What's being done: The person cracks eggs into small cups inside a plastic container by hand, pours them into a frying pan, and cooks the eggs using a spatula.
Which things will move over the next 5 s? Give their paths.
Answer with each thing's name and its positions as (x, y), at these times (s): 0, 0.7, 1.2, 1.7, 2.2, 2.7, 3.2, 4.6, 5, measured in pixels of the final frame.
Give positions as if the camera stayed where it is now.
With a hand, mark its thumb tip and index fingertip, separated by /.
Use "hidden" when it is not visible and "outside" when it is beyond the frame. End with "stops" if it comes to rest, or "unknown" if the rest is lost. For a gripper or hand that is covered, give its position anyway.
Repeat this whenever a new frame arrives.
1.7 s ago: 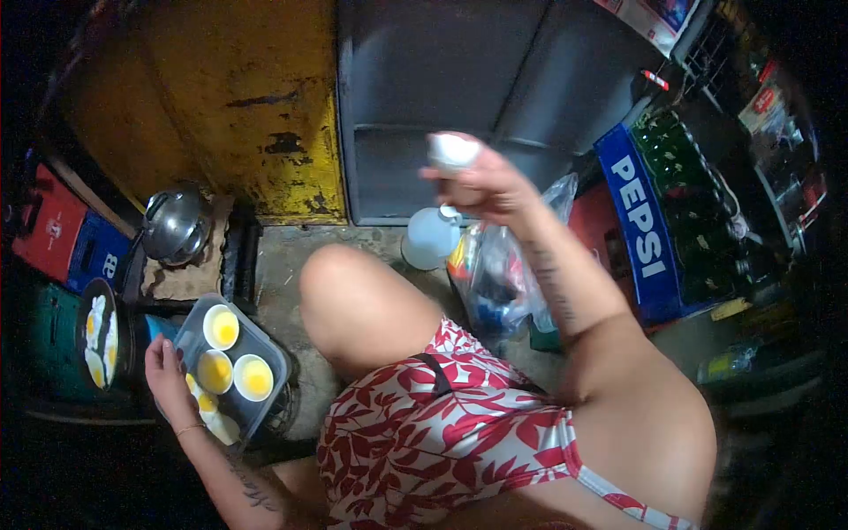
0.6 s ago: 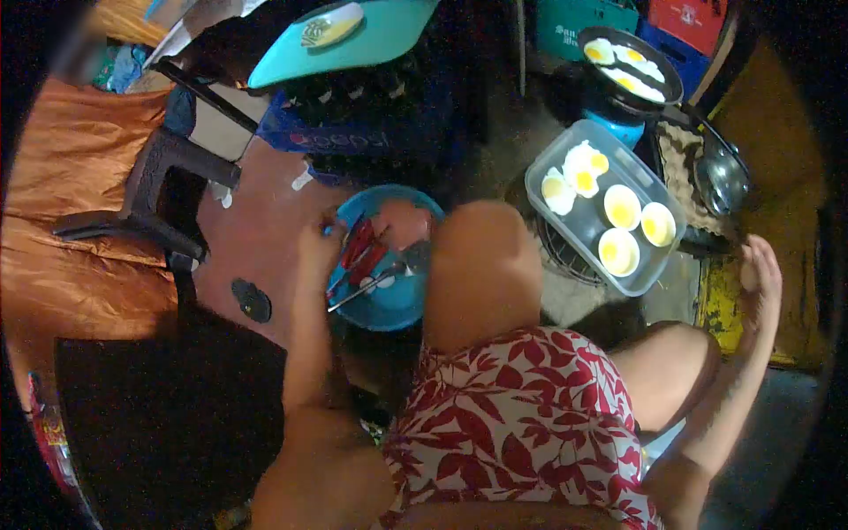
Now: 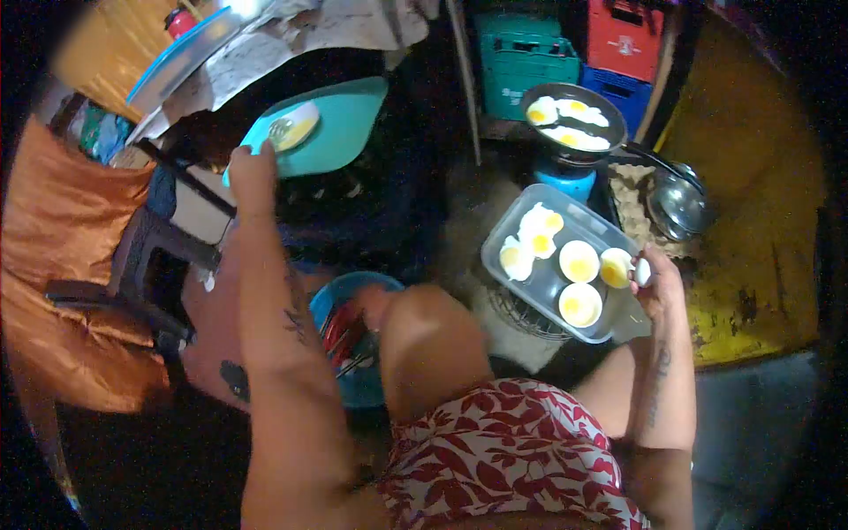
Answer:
small white dish with green leaf pattern: (294, 127) (293, 105) (559, 196) (594, 236) (593, 235) (581, 223) (579, 220) (585, 232) (579, 227)
left hand: (263, 141)/(245, 149) (265, 124)/(271, 125) (531, 184)/(531, 186) (578, 226)/(574, 223) (581, 227)/(574, 225) (566, 215)/(559, 213) (565, 213)/(556, 210) (574, 229)/(569, 224) (566, 223)/(559, 220)
right hand: (649, 242)/(642, 251) (653, 251)/(651, 244) (648, 241)/(640, 250) (623, 261)/(623, 239) (617, 245)/(617, 240) (632, 249)/(632, 249) (632, 256)/(634, 253) (611, 247)/(611, 241) (605, 231)/(606, 229)

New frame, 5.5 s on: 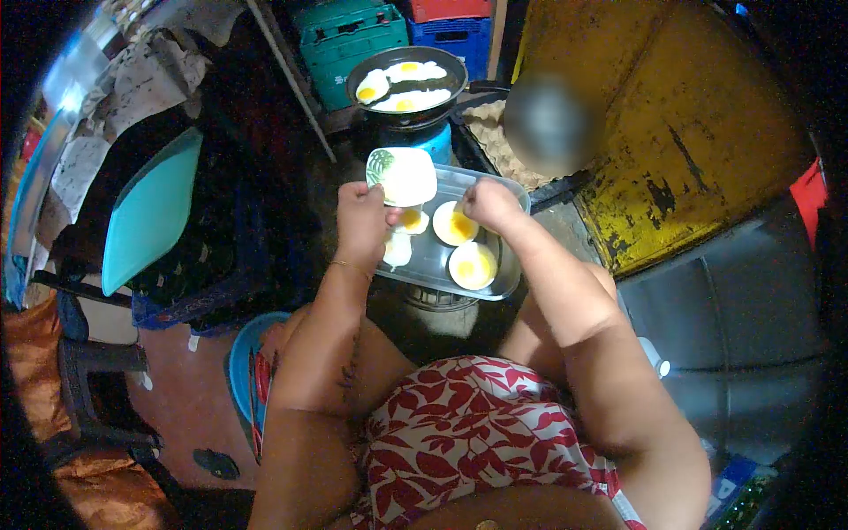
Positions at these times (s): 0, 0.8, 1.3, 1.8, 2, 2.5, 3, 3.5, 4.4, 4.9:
small white dish with green leaf pattern: (401, 176) (406, 181) (442, 192) (441, 191) (414, 183) (428, 187) (447, 202) (444, 204) (416, 193) (188, 172)
left hand: (380, 184)/(376, 185) (384, 188)/(378, 188) (421, 197)/(413, 192) (418, 198)/(414, 194) (395, 192)/(390, 191) (406, 193)/(400, 190) (425, 204)/(419, 199) (424, 208)/(415, 203) (391, 202)/(387, 197) (178, 208)/(175, 203)
right hand: (469, 201)/(467, 201) (457, 225)/(461, 218) (469, 199)/(467, 189) (473, 183)/(473, 179) (476, 233)/(480, 230) (487, 250)/(480, 240) (484, 207)/(481, 199) (480, 200)/(482, 202) (475, 209)/(480, 216) (479, 238)/(475, 238)

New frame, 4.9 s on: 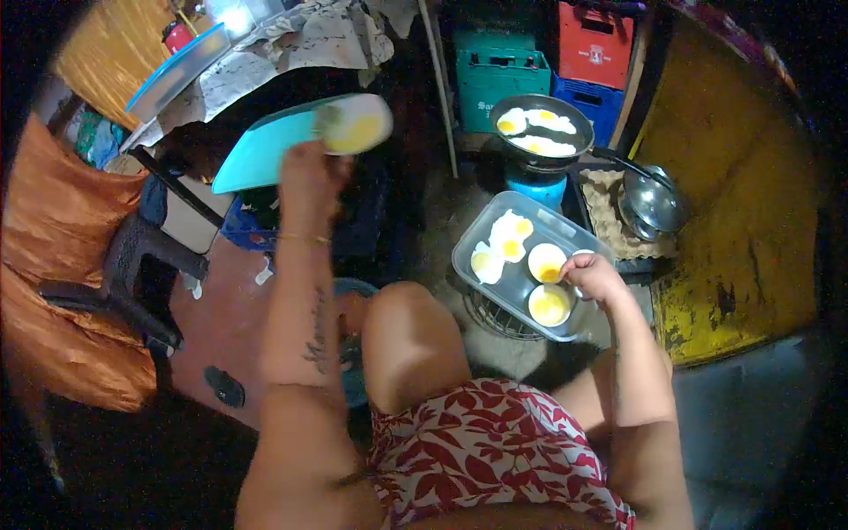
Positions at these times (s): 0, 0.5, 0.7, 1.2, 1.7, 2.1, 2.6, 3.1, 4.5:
white egg: (579, 288) (567, 270) (527, 258) (330, 308) (345, 357) (352, 381) (352, 381) (352, 381) hidden
small white dish with green leaf pattern: (354, 125) (281, 135) stops
long metal spatula: hidden hidden (293, 378) (293, 378) (293, 378) (293, 378) (293, 378) (327, 361) (556, 161)
left hand: (337, 148)/(334, 143) (277, 164)/(260, 147) (302, 169)/(284, 151) (344, 318)/(329, 298) (354, 367)/(350, 361) (315, 302)/(308, 293) (308, 330)/(293, 321) (323, 364)/(310, 361) (436, 238)/(435, 219)
right hand: (567, 277)/(563, 276) (568, 250)/(565, 249) (534, 255)/(522, 237) (363, 277)/(369, 251) (565, 214)/(564, 213) (625, 231)/(624, 230) (645, 233)/(640, 233) (638, 230)/(632, 231) (571, 237)/(564, 233)

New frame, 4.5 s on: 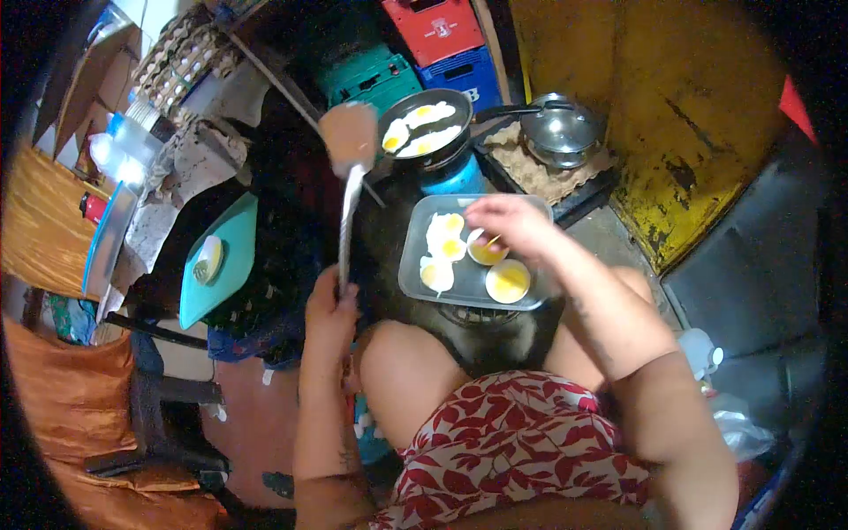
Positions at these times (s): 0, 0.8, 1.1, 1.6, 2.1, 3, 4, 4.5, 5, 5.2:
long metal spatula: (351, 192) (410, 154) (400, 150) (413, 135) (420, 125) (425, 131) (416, 133) (389, 116) (403, 113) (414, 114)
left hand: (352, 287)/(345, 271) (404, 239)/(390, 214) (382, 215)/(377, 193) (388, 190)/(385, 174) (380, 195)/(379, 176) (386, 192)/(382, 175) (377, 195)/(373, 177) (313, 190)/(322, 176) (318, 162)/(329, 157) (326, 170)/(341, 157)
right hand: (471, 219)/(465, 218) (469, 234)/(474, 229) (490, 246)/(480, 224) (495, 259)/(484, 235) (498, 266)/(487, 242) (500, 270)/(491, 247) stops

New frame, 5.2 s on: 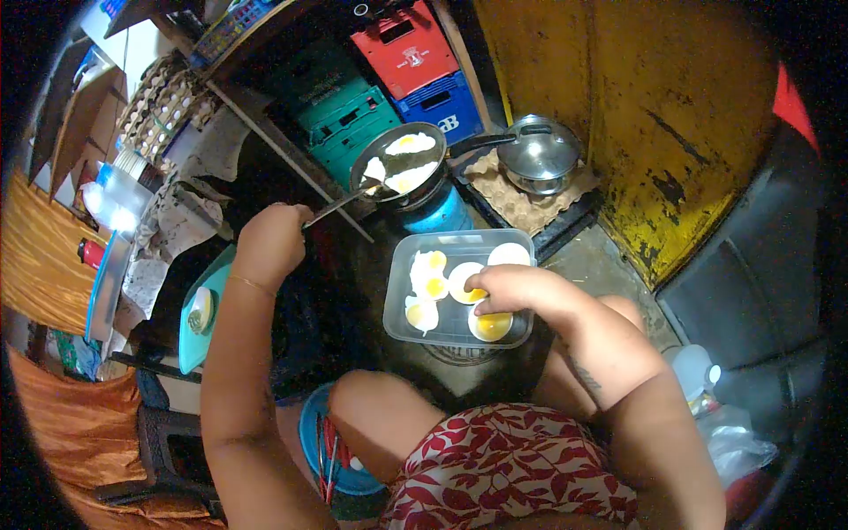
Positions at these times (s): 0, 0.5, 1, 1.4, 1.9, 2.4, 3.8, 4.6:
long metal spatula: (342, 201) (338, 211) (350, 204) (350, 198) (360, 214) (366, 204) (372, 198) (371, 195)
left hand: (292, 235)/(306, 219) (295, 249)/(303, 229) (316, 245)/(315, 223) (331, 248)/(327, 236) (346, 272)/(344, 261) (360, 246)/(364, 243) (361, 238)/(366, 237) (365, 239)/(368, 235)

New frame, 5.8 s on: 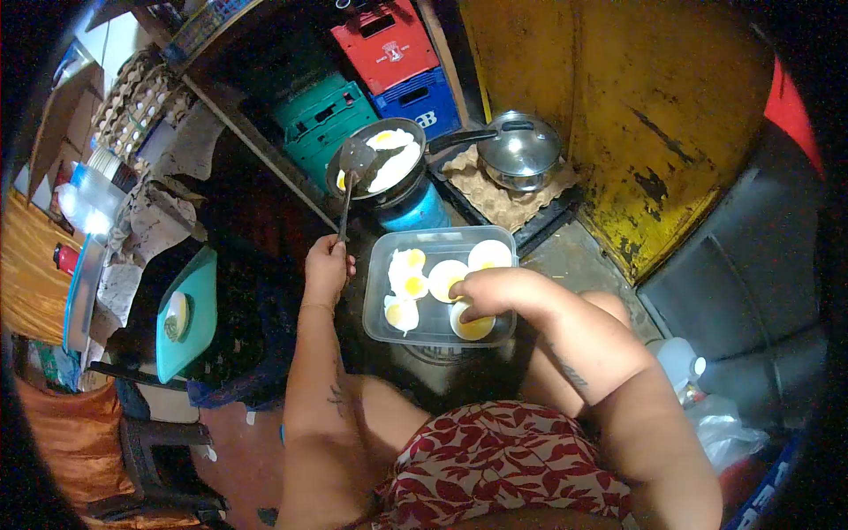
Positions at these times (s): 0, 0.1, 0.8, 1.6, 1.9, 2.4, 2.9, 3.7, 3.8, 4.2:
long metal spatula: (348, 195) (355, 194) (317, 216) (335, 199) (324, 206) (318, 204) (322, 202) (328, 210) (319, 202) (317, 199)
left hand: (341, 241)/(344, 238) (345, 242)/(350, 237) (288, 281)/(283, 259) (311, 248)/(308, 233) (295, 261)/(293, 244) (296, 260)/(293, 245) (298, 258)/(295, 243) (303, 260)/(300, 246) (304, 254)/(299, 240) (318, 259)/(312, 246)

